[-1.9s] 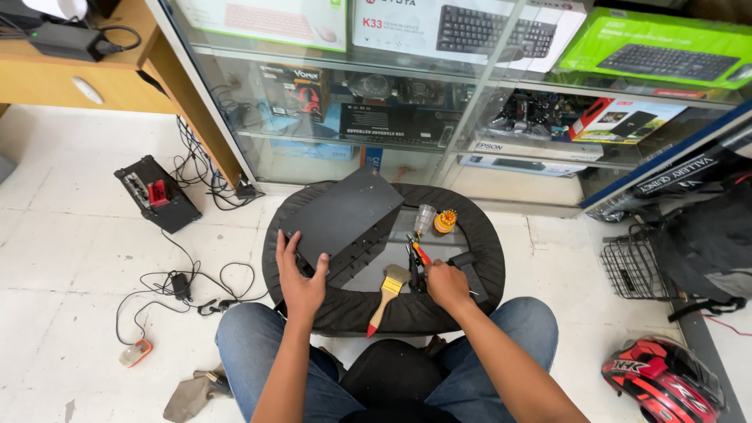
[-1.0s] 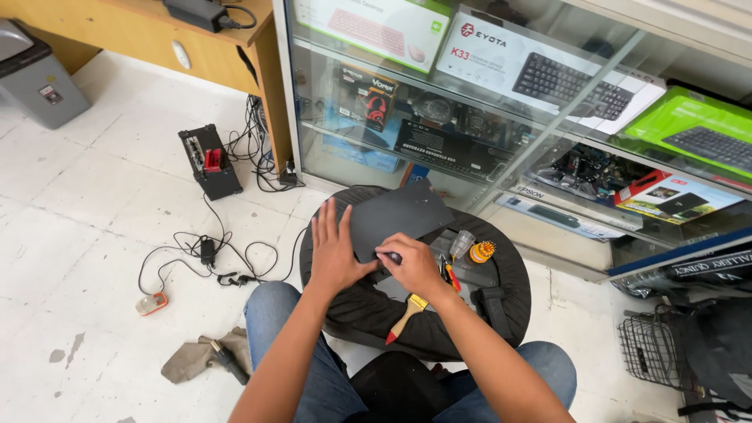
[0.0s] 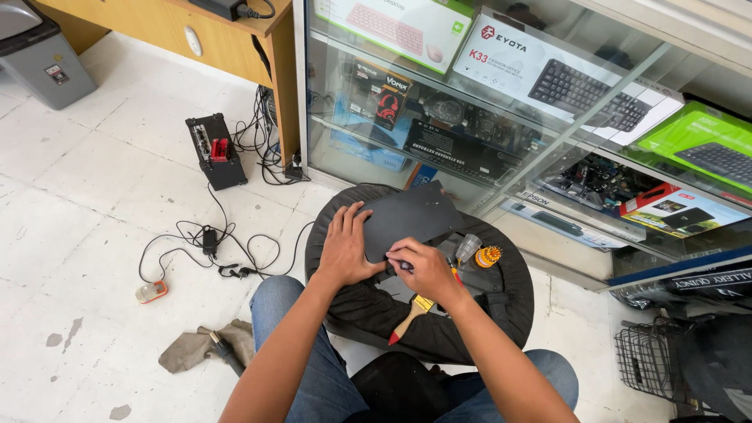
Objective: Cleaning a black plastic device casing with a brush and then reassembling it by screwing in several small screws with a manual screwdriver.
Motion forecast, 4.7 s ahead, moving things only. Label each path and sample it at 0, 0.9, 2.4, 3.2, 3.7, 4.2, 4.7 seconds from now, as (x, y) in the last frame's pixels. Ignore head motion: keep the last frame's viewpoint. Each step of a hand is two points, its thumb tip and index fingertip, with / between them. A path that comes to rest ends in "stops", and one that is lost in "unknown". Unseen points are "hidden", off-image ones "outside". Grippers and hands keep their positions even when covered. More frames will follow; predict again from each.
small clear-handled screwdriver: (403, 264) (398, 260) (403, 254) (431, 236) (414, 233) (410, 232) (397, 243)
left hand: (388, 265)/(369, 214) (386, 266)/(369, 212) (386, 266)/(369, 212) (391, 261)/(380, 245) (390, 255)/(390, 250) stops
right hand: (392, 262)/(391, 261) (389, 257)/(391, 255) (388, 257)/(390, 247) (427, 230)/(419, 216) (402, 234)/(404, 215) (398, 233)/(400, 213) (394, 238)/(384, 226)

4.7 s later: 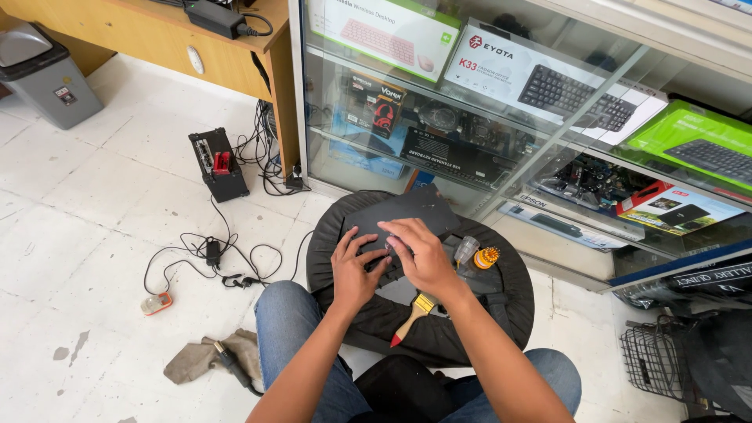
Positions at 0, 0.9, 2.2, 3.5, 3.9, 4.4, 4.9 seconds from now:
right hand: (390, 237)/(379, 226) (389, 237)/(390, 229) (388, 234)/(387, 228) (385, 244)/(378, 230) (393, 236)/(402, 231) (386, 243)/(386, 235) (390, 240)/(383, 234)

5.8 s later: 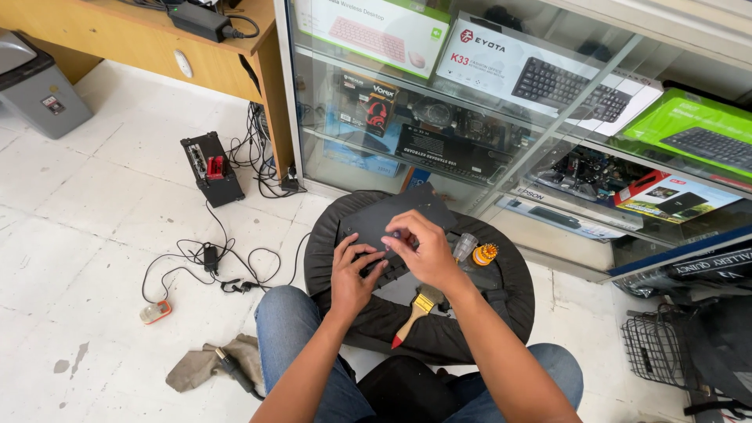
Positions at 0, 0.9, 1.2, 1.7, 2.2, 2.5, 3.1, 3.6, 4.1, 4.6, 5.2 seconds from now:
left hand: (385, 261)/(383, 254) (385, 261)/(383, 253) (386, 260)/(383, 253) (386, 260)/(383, 253) (394, 264)/(377, 219) (395, 251)/(383, 237) stops

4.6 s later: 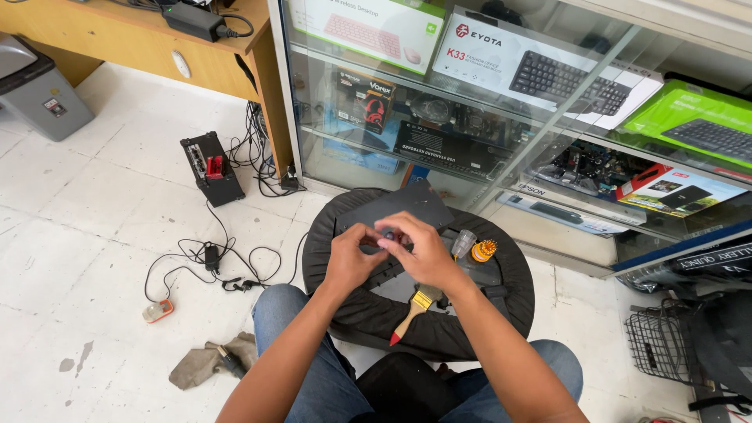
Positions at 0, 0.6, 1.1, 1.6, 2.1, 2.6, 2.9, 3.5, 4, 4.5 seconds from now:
small clear-handled screwdriver: (388, 235) (385, 234) (390, 235) (387, 234) (385, 236) (466, 220) (474, 212) (470, 210) (463, 207) (466, 205)
left hand: (391, 247)/(381, 241) (391, 248)/(380, 242) (393, 247)/(382, 240) (393, 247)/(387, 238) (392, 252)/(382, 240) (406, 261)/(394, 224) (437, 244)/(440, 226) (436, 246)/(440, 226) (454, 221)/(455, 207) (462, 218)/(456, 212)
right hand: (379, 240)/(377, 228) (380, 239)/(376, 230) (381, 239)/(386, 230) (385, 236)/(380, 226) (380, 238)/(382, 230) (482, 216)/(485, 211) (480, 204)/(483, 199) (472, 203)/(475, 197) (462, 200)/(461, 194) (455, 202)/(465, 200)

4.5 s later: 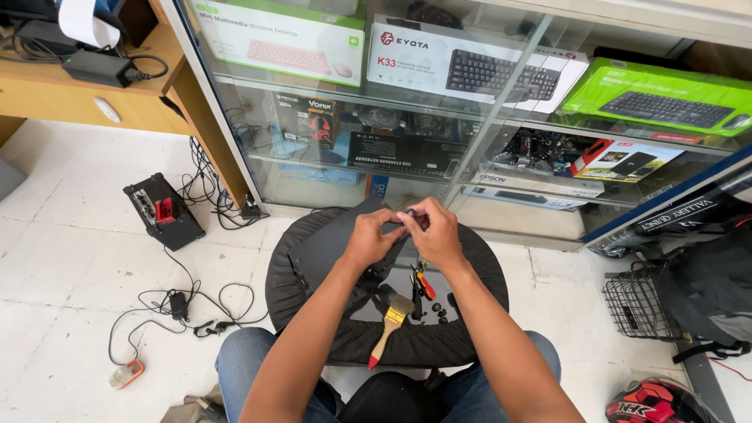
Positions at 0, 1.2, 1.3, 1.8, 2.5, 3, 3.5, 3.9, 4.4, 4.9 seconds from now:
small clear-handled screwdriver: (410, 216) (394, 181) (394, 180) (392, 181) (389, 180) (391, 179) (390, 182) (435, 207) (428, 251) (413, 236)
left hand: (410, 229)/(403, 224) (382, 224)/(379, 204) (382, 224)/(379, 204) (382, 224)/(379, 204) (382, 224)/(379, 204) (382, 225)/(378, 204) (383, 226)/(371, 202) (392, 267)/(371, 209) (331, 328)/(275, 261) (330, 285)/(272, 238)
right hand: (398, 215)/(409, 211) (393, 172)/(395, 166) (393, 171)/(395, 166) (392, 171)/(395, 167) (386, 176)/(382, 165) (387, 175)/(389, 169) (383, 178)/(386, 173) (451, 177)/(449, 174) (417, 246)/(416, 254) (397, 234)/(404, 219)

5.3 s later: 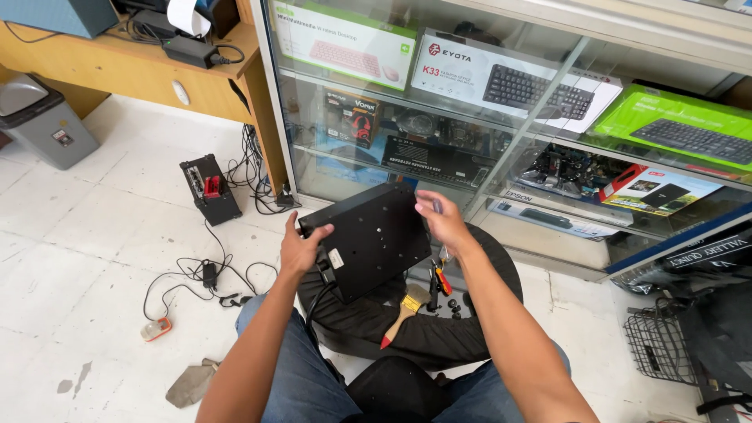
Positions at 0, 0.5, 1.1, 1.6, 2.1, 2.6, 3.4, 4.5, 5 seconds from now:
black box-shaped device casing: (368, 241) (376, 272) (366, 265) (361, 263) (370, 261) (364, 252) (359, 249) (367, 257) (367, 258)
small clear-handled screwdriver: (436, 207) (376, 182) (396, 208) (374, 207) (389, 214) (395, 262) (359, 289) (423, 303) (424, 300)
left hand: (331, 226)/(293, 212) (314, 290)/(353, 285) (330, 312)/(381, 308) (333, 313)/(377, 317) (344, 311)/(354, 324) (321, 183)/(338, 183) (308, 194)/(338, 195) (349, 207)/(352, 200) (347, 209)/(351, 201)
right hand: (415, 205)/(419, 189) (357, 197)/(362, 200) (375, 211)/(377, 209) (360, 205)/(359, 205) (374, 211)/(377, 204) (362, 274)/(398, 249) (345, 297)/(372, 265) (407, 302)/(412, 286) (405, 300)/(408, 284)

